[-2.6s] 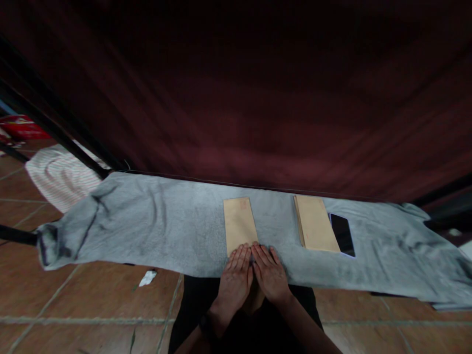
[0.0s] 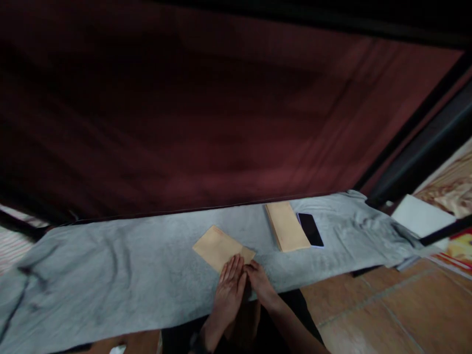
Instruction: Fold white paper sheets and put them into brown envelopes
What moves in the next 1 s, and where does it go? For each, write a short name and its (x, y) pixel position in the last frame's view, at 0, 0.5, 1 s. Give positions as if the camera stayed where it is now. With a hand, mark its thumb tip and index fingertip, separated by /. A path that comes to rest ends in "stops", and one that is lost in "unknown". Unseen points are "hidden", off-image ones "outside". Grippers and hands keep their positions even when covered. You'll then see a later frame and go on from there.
brown paper envelope: (223, 252) (230, 241) (245, 234)
left hand: (240, 276)/(243, 260) (234, 255)/(240, 251) (259, 258)/(252, 253)
right hand: (241, 263)/(238, 268) (241, 266)/(235, 254) (270, 263)/(270, 247)

